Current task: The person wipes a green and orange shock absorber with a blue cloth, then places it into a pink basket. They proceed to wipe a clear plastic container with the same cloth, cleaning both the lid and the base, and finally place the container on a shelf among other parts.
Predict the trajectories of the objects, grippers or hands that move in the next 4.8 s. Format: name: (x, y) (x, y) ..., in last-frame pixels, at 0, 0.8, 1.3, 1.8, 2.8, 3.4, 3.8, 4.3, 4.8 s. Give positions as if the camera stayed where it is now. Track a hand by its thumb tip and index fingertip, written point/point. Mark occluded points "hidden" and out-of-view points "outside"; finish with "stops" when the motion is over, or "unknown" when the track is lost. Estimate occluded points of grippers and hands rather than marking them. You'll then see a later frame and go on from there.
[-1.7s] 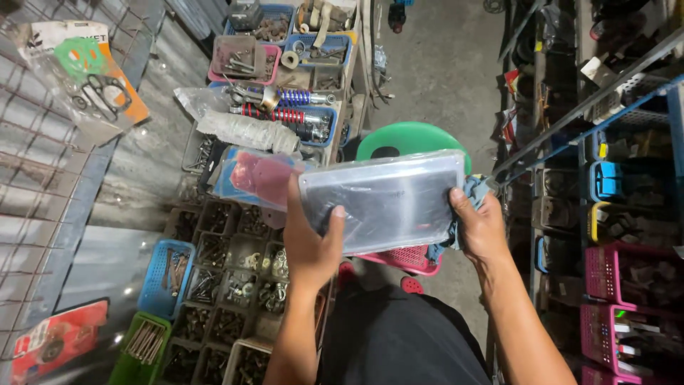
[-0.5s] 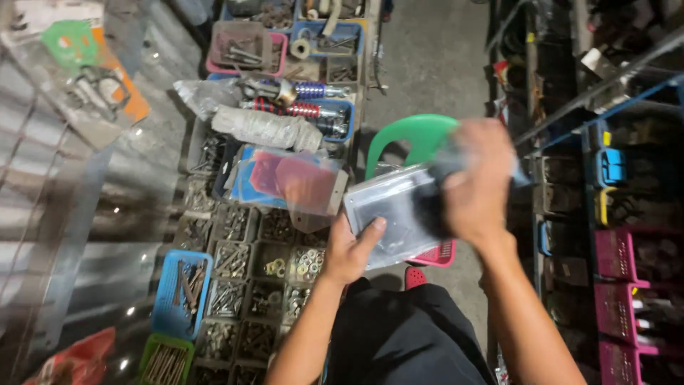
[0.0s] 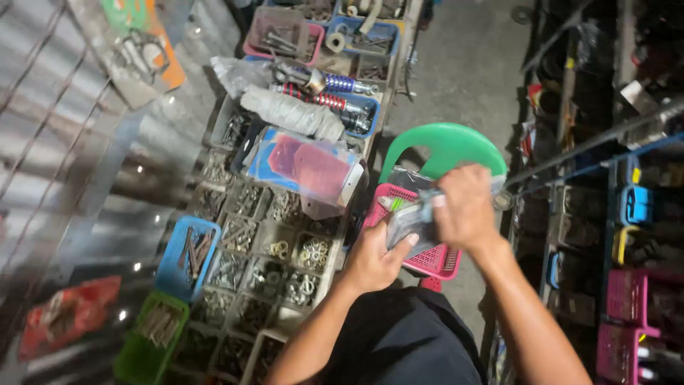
clear plastic-wrapped rectangular container: (425, 217) (486, 247) (413, 238) (412, 240) (482, 258) (435, 254) (426, 233) (450, 235) (431, 234)
blue cloth: (430, 203) (505, 208) (448, 218) (467, 222) (453, 224) (424, 221) (472, 206) (494, 201) (456, 209)
left hand: (414, 239)/(408, 236) (471, 278)/(462, 264) (400, 252)/(396, 243) (382, 252)/(384, 237) (449, 252)/(450, 233) (399, 239)/(398, 222) (391, 229)/(385, 213) (412, 236)/(403, 218) (398, 230)/(392, 214)
right hand: (434, 198)/(438, 195) (511, 194)/(515, 208) (450, 228)/(442, 209) (474, 228)/(460, 208) (462, 233)/(467, 218) (431, 229)/(428, 213) (473, 216)/(470, 204) (501, 212)/(486, 197) (463, 221)/(453, 207)

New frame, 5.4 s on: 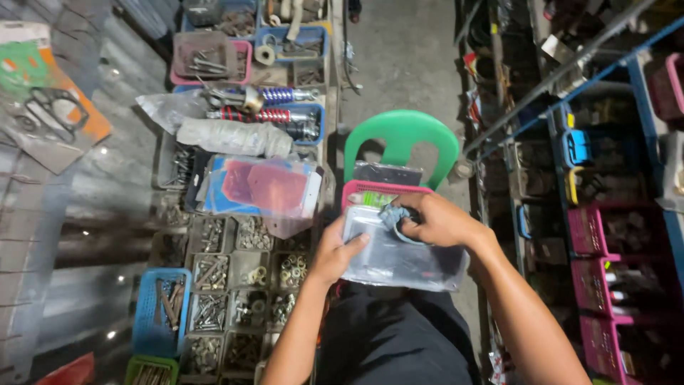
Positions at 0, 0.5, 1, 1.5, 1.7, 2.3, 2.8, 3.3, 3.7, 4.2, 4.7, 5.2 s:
clear plastic-wrapped rectangular container: (404, 251) (384, 239) (346, 282) (309, 256) (320, 255) (318, 254) (298, 266) (298, 268) (307, 258) (297, 251) (300, 264) (302, 249)
blue cloth: (397, 219) (382, 240) (343, 291) (332, 277) (358, 242) (369, 237) (346, 263) (343, 267) (346, 270) (320, 308) (328, 310) (334, 294)
left hand: (369, 236)/(366, 222) (346, 259)/(330, 248) (306, 316)/(299, 313) (275, 303)/(276, 302) (281, 295)/(284, 292) (273, 292)/(275, 285) (254, 306)/(258, 298) (252, 303)/(259, 298) (260, 294)/(263, 286) (252, 299)/(258, 291) (255, 308)/(262, 301) (261, 288)/(265, 285)
right hand: (408, 227)/(399, 214) (376, 283)/(360, 254) (354, 330)/(333, 303) (339, 293)/(346, 256) (357, 249)/(352, 232) (360, 234)/(356, 234) (338, 261)/(336, 253) (326, 270)/(329, 260) (346, 268)/(344, 260) (316, 315)/(313, 302) (321, 310)/(322, 301) (328, 286)/(328, 275)

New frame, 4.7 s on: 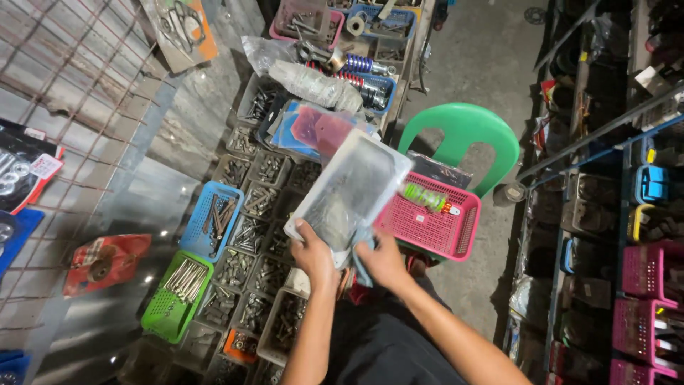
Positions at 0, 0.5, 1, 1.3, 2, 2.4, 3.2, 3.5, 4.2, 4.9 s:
clear plastic-wrapped rectangular container: (351, 197) (355, 185) (349, 183) (352, 182) (358, 172) (362, 194) (342, 201) (334, 206) (362, 221) (361, 231)
blue cloth: (362, 248) (369, 240) (366, 230) (401, 194) (379, 215) (414, 201) (414, 198) (418, 181) (376, 157) (373, 212)
left hand: (303, 220)/(306, 222) (313, 204)/(312, 209) (308, 200)/(310, 202) (307, 193)/(308, 198) (319, 189)/(320, 192) (321, 208)/(319, 210) (296, 219)/(295, 215) (284, 221)/(284, 216) (311, 215)/(325, 205) (307, 212)/(319, 227)
right hand: (357, 244)/(359, 239) (366, 230)/(367, 223) (364, 224)/(361, 222) (403, 186)/(399, 190) (377, 203)/(374, 202) (412, 194)/(408, 200) (414, 192)/(407, 196) (418, 189)/(416, 190) (386, 199)/(375, 181) (373, 218)/(370, 206)

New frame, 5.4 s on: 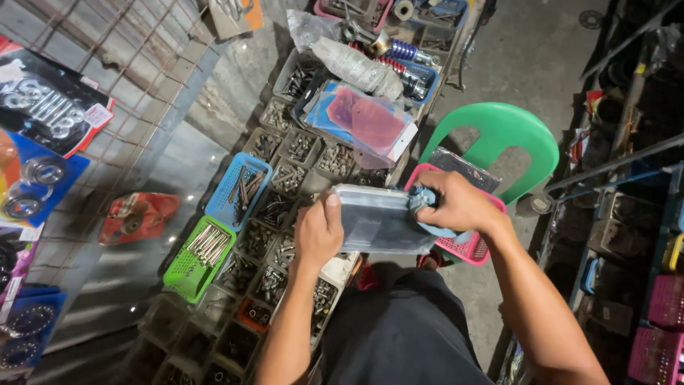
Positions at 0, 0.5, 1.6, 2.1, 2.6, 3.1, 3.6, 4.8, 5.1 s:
clear plastic-wrapped rectangular container: (383, 221) (391, 215) (390, 226) (362, 210) (396, 235) (386, 229) (384, 231) (399, 230) (361, 214)
blue cloth: (425, 209) (422, 205) (410, 206) (429, 199) (399, 215) (403, 216) (417, 218) (419, 222) (435, 204)
left hand: (334, 198)/(338, 212) (348, 186)/(349, 201) (348, 195)/(350, 214) (298, 183)/(315, 203) (337, 190)/(345, 215) (333, 188)/(341, 211) (328, 192)/(336, 213) (345, 183)/(353, 204) (283, 177)/(303, 190)
right hand: (422, 215)/(420, 199) (417, 209)/(408, 192) (399, 206)/(402, 196) (411, 198)/(421, 186) (378, 209)/(389, 198) (388, 207)/(396, 198) (404, 213)/(406, 206) (392, 205)/(395, 196) (428, 208)/(431, 199)

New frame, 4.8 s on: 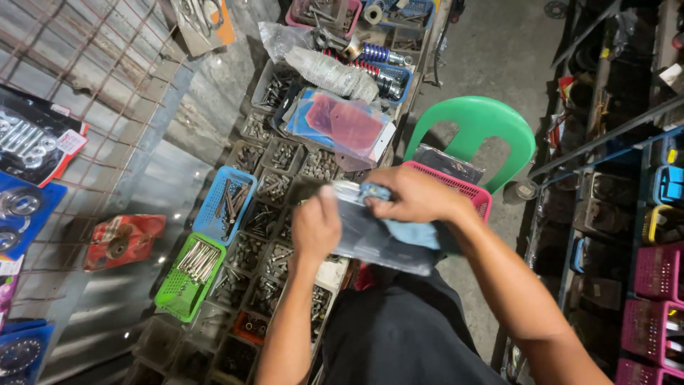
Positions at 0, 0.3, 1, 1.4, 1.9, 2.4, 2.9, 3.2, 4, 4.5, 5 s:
clear plastic-wrapped rectangular container: (383, 231) (345, 218) (359, 218) (352, 213) (373, 235) (337, 215) (366, 231) (330, 222) (337, 210) (348, 167) (363, 149)
blue cloth: (401, 221) (415, 202) (405, 217) (405, 209) (386, 221) (407, 205) (395, 229) (399, 210) (402, 179) (414, 206) (392, 229)
left hand: (325, 189)/(336, 209) (263, 189)/(285, 200) (296, 180)/(310, 202) (286, 176)/(302, 199) (324, 182)/(330, 201) (266, 178)/(285, 197) (301, 183)/(317, 202) (248, 188)/(271, 201) (259, 181)/(280, 187) (268, 185)/(291, 189) (310, 196)/(305, 192)
right hand: (373, 206)/(376, 198) (408, 207)/(411, 197) (377, 197)/(381, 191) (388, 196)/(391, 189) (346, 193)/(356, 189) (397, 206)/(402, 202) (349, 197)/(356, 193) (393, 211)/(401, 208) (398, 173)/(399, 184) (429, 178)/(417, 170) (406, 196)/(394, 182)

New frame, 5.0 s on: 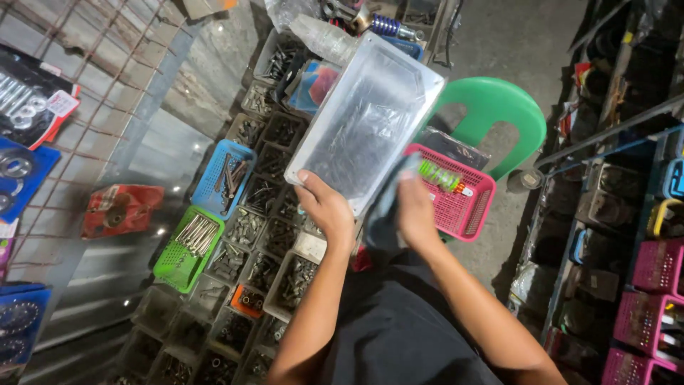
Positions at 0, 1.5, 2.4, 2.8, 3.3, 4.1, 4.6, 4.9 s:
clear plastic-wrapped rectangular container: (366, 123) (373, 142) (375, 159) (396, 127) (389, 132) (373, 132) (360, 156) (372, 159)
blue cloth: (390, 209) (395, 196) (404, 190) (414, 170) (400, 184) (371, 208) (422, 147) (355, 170)
left hand: (307, 170)/(303, 165) (307, 170)/(309, 166) (360, 198)/(374, 192) (404, 226)/(415, 206) (363, 158)/(307, 128) (327, 150)/(302, 130) (327, 179)/(314, 163) (322, 179)/(313, 163)
right hand: (408, 175)/(396, 159) (436, 134)/(430, 148) (408, 155)/(407, 158) (418, 159)/(418, 153) (405, 169)/(407, 166) (385, 185)/(382, 197) (468, 128)/(456, 110) (356, 207)/(359, 156)

